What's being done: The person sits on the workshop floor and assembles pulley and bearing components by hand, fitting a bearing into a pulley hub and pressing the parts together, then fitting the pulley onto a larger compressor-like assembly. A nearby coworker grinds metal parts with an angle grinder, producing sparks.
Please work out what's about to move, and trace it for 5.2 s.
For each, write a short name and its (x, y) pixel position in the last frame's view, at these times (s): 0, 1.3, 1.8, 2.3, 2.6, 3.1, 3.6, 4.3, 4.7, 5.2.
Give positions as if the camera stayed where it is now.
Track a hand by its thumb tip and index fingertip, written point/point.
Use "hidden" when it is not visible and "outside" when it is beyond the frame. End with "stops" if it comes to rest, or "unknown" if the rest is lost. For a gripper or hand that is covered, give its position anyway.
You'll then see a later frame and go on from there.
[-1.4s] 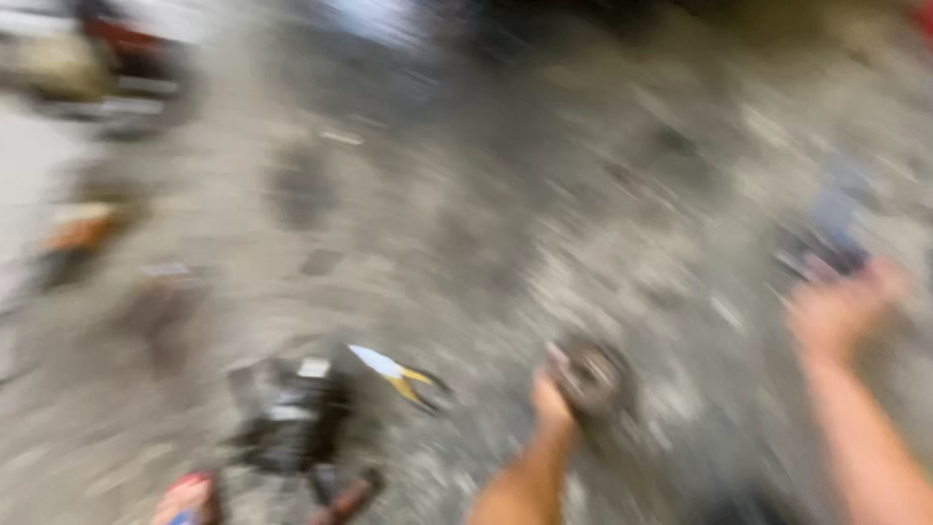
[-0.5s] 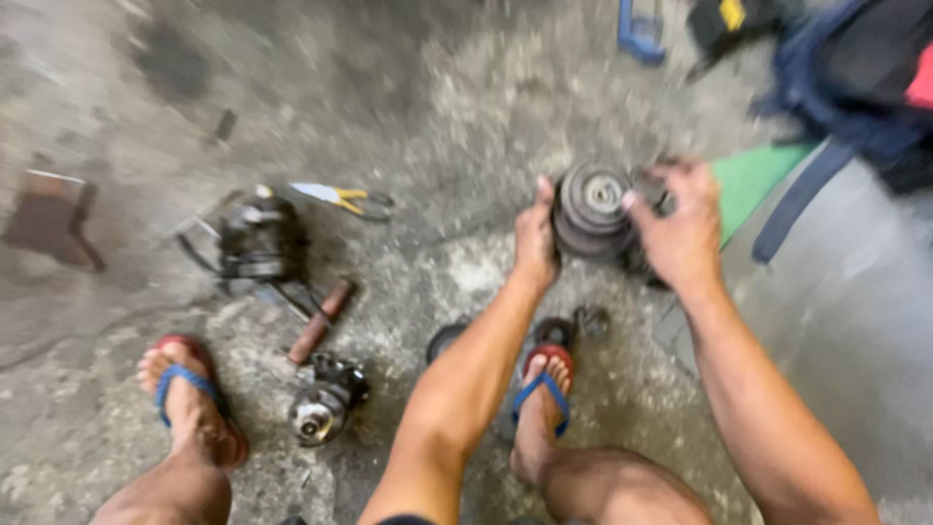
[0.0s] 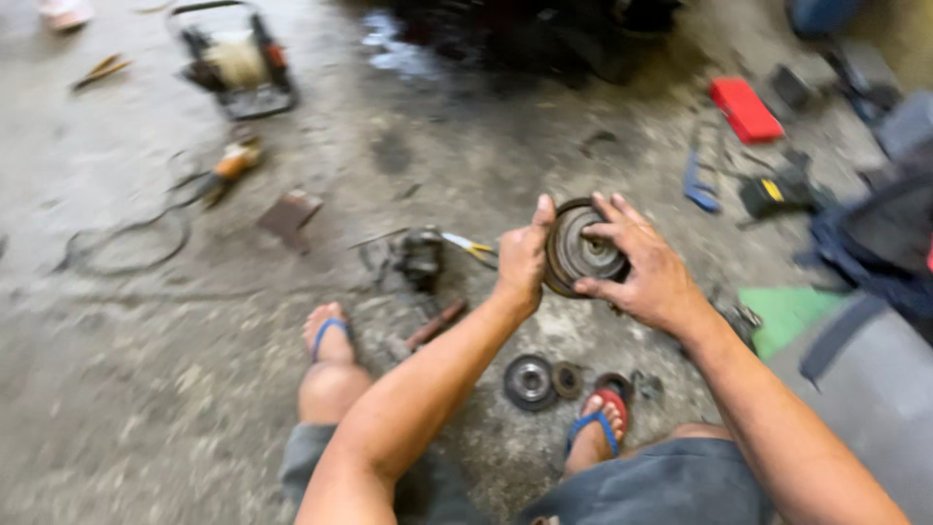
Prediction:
rusty brown pulley: (583, 248) (490, 258) (493, 259) (520, 264) (553, 248) (560, 247) (567, 250) (506, 279) (494, 280) (510, 298)
silver clutch plate: (592, 245) (489, 259) (492, 262) hidden hidden hidden hidden (509, 276) (501, 283) (510, 296)
left hand: (543, 207)/(559, 241) (443, 231)/(476, 247) (444, 230)/(474, 246) (504, 278)/(502, 261) (496, 257)/(494, 238) (480, 248)/(488, 230) (508, 267)/(502, 244) (508, 279)/(500, 277) (488, 298)/(466, 259) (430, 317)/(404, 274)
right hand: (579, 291)/(589, 233) (492, 307)/(506, 223) (496, 308)/(514, 222) (563, 241)/(524, 240) (579, 237)/(552, 226) (584, 233)/(543, 225) (592, 240)/(559, 229) (519, 276)/(524, 251) (507, 281)/(498, 262) (496, 282)/(514, 290)

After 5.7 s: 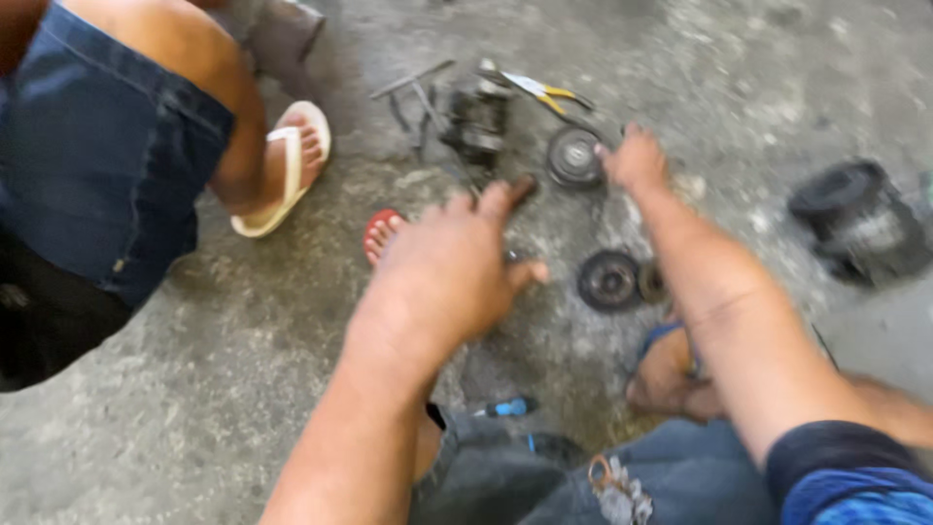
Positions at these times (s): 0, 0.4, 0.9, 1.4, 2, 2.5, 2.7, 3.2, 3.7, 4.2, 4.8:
small compressor housing with shaft: (489, 298) (489, 298) (489, 298) (544, 299) (614, 299) (763, 235) (758, 247) (782, 253) stops
rusty clutch coil ring: (721, 302) (721, 302) (721, 302) (721, 302) (721, 302) (721, 302) (721, 302) (721, 302) (721, 302) (710, 326) (752, 303)
left hand: (540, 277)/(502, 181) (562, 273)/(519, 184) (602, 296)/(578, 208) (571, 278)/(531, 204) (602, 309)/(573, 233) (638, 284)/(607, 213) (643, 290)/(614, 216) (598, 308)/(577, 217) (568, 315)/(551, 213) (609, 338)/(590, 240) (615, 308)/(582, 231)
right hand: (591, 139)/(629, 113) (814, 213)/(884, 211) (564, 260)/(581, 252) (463, 279)/(490, 268) (599, 265)/(618, 267) (763, 246)/(779, 246) (747, 241)/(775, 237) (597, 307)/(610, 297) (670, 305)/(695, 300) (675, 321)/(693, 314) (762, 253)/(732, 253)

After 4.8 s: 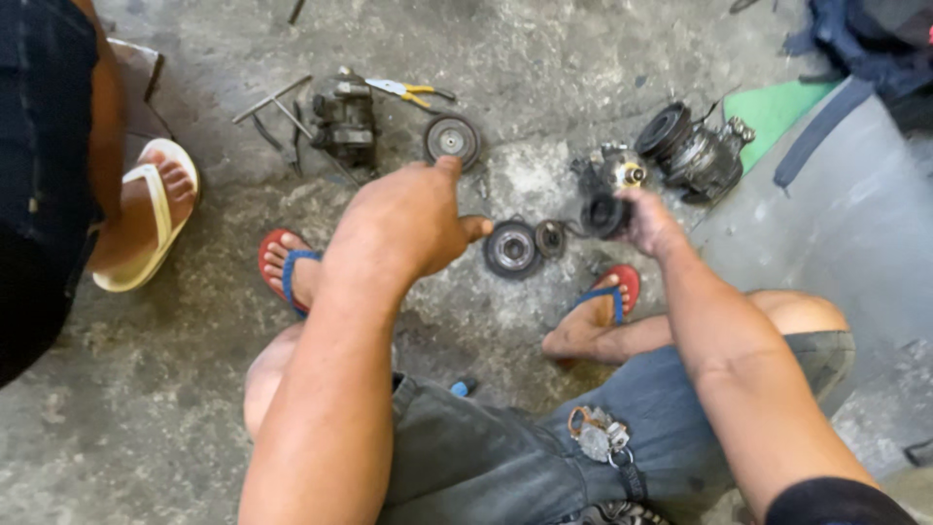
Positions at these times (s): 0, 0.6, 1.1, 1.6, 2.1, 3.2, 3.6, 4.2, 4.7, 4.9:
rusty clutch coil ring: (605, 214) (665, 154) (526, 158) (462, 179) (466, 184) (509, 200) (510, 210) (506, 199) (341, 151) (322, 128)
left hand: (483, 226)/(442, 171) (463, 223)/(421, 164) (520, 135)/(495, 109) (374, 112)/(501, 105) (397, 138)/(507, 90) (449, 103)/(543, 115) (432, 119)/(524, 153) (416, 102)/(526, 129) (216, 89)/(337, 79) (193, 85)/(312, 73)
right hand: (609, 181)/(591, 190) (680, 103)/(645, 126) (548, 175)/(541, 150) (516, 234)/(489, 208) (523, 210)/(505, 185) (513, 260)/(481, 262) (501, 288)/(502, 173) (505, 277)/(534, 185) (504, 267)/(505, 202) (498, 299)/(493, 243)

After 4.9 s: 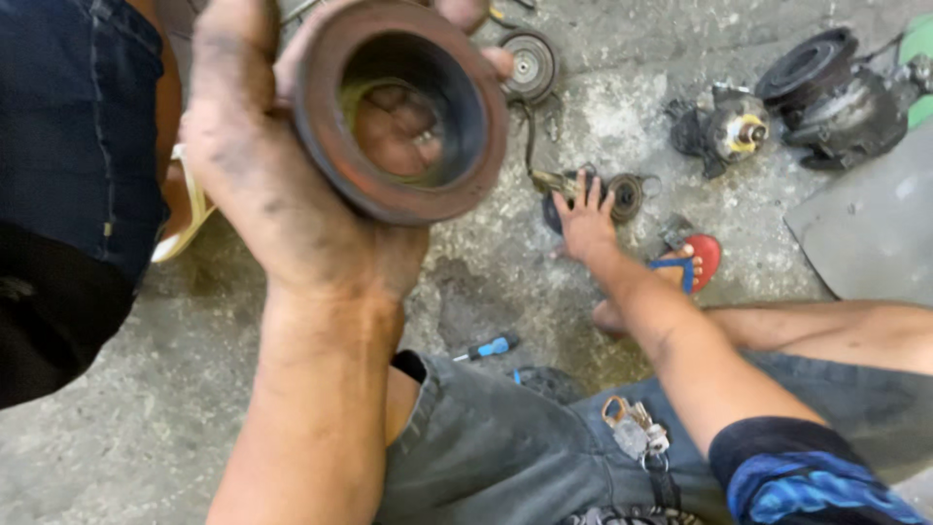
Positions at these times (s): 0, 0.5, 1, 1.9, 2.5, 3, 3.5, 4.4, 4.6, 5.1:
small compressor housing with shaft: (722, 128) (722, 128) (722, 128) (722, 128) (722, 128) (722, 128) (722, 128) (706, 129) (639, 178) (542, 221)
rusty clutch coil ring: (401, 112) (401, 82) (446, 64) (522, 90) (621, 137) (528, 181) (497, 175) (496, 149) (487, 147) (503, 159)
black pulley with bearing: (574, 203) (621, 197) (767, 145) (771, 123) (652, 133) (635, 163) (783, 232) (742, 237) stops
left hand: (217, 22)/(386, 2) outside outside outside/(511, 11) (586, 59)/(585, 47) (498, 101)/(534, 119) (450, 79)/(505, 93) (452, 38)/(496, 36) (434, 40)/(482, 32) (467, 43)/(509, 39)
right hand: (556, 252)/(559, 189) (625, 177)/(605, 164) (877, 38)/(751, 79) outside/(782, 46) (706, 97)/(635, 113) (677, 145)/(656, 48) (768, 206)/(803, 203) (684, 152)/(741, 97) (644, 213)/(660, 145) (527, 241)/(577, 185)

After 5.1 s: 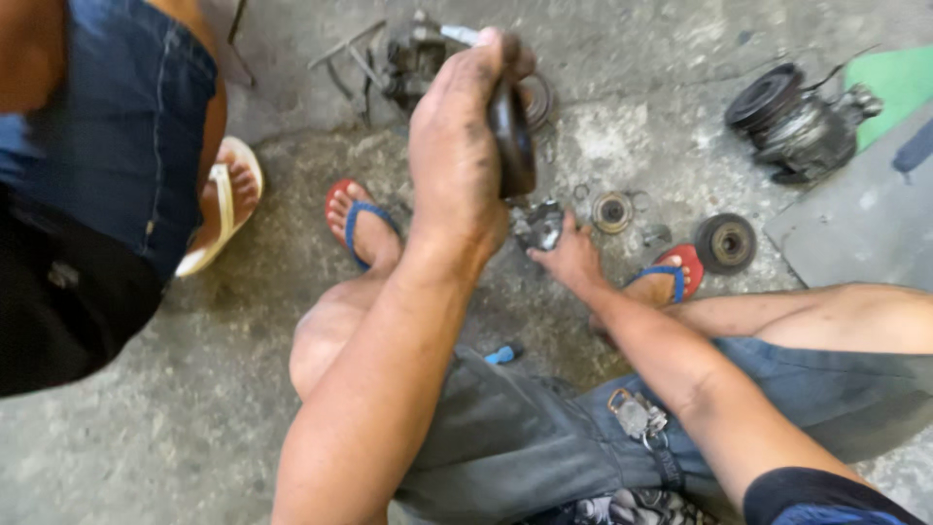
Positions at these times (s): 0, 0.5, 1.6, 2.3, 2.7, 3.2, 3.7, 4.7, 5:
small compressor housing with shaft: (541, 227) (577, 256) (577, 256) (577, 256) (577, 256) (577, 256) (577, 256) (577, 256) (566, 246)
rusty clutch coil ring: (510, 139) (546, 180) (585, 181) (575, 209) (574, 214) (565, 230) (550, 247) (560, 229) (579, 226)
left hand: (483, 45)/(513, 46) (550, 132)/(576, 115) (580, 165)/(570, 173) (567, 203)/(560, 206) (566, 209)/(559, 213) (562, 233)/(551, 230) (545, 255)/(528, 244) (553, 222)/(543, 214) (551, 211)/(539, 214)
right hand: (528, 253)/(571, 202) (600, 175)/(601, 173) (604, 183)/(609, 159) (592, 211)/(597, 182) (591, 220)/(595, 189) (580, 233)/(584, 207) (565, 249)/(565, 226) (578, 231)/(579, 210) (595, 223)/(596, 205)

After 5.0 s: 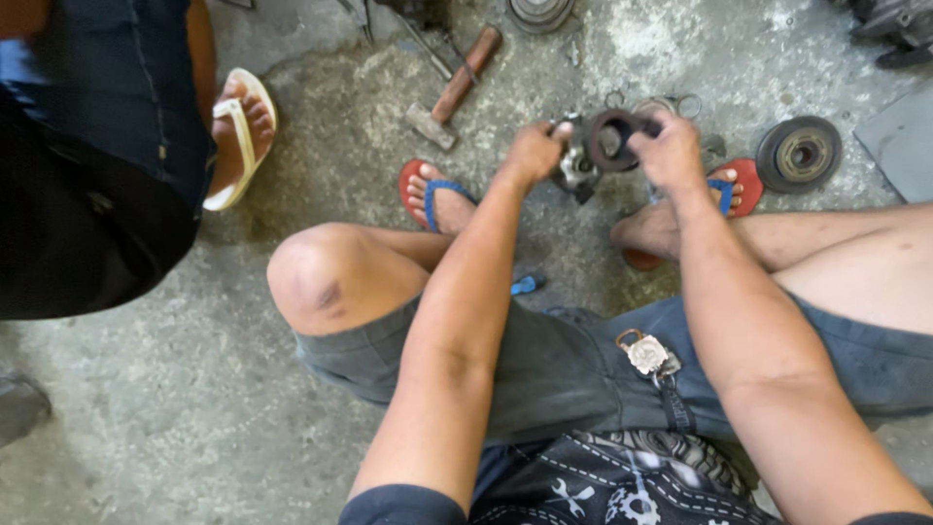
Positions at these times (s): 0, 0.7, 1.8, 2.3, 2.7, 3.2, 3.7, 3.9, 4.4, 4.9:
rusty clutch coil ring: (614, 140) (648, 117) (642, 137) (640, 139) (576, 172) (609, 119) (580, 177) stops
left hand: (577, 123)/(566, 127) (550, 153)/(542, 141) (546, 209)/(533, 148) (544, 218)/(562, 152) (566, 157)/(556, 150) (592, 139)/(582, 115) (569, 170)/(558, 169) (563, 178)/(551, 174) (563, 180)/(552, 183) (556, 178)/(546, 180)
right hand: (633, 134)/(636, 112) (669, 116)/(671, 98) (662, 139)/(670, 126) (659, 141)/(665, 128) (602, 170)/(591, 145) (641, 111)/(629, 106) (599, 165)/(600, 160) (594, 173)/(600, 165) stops

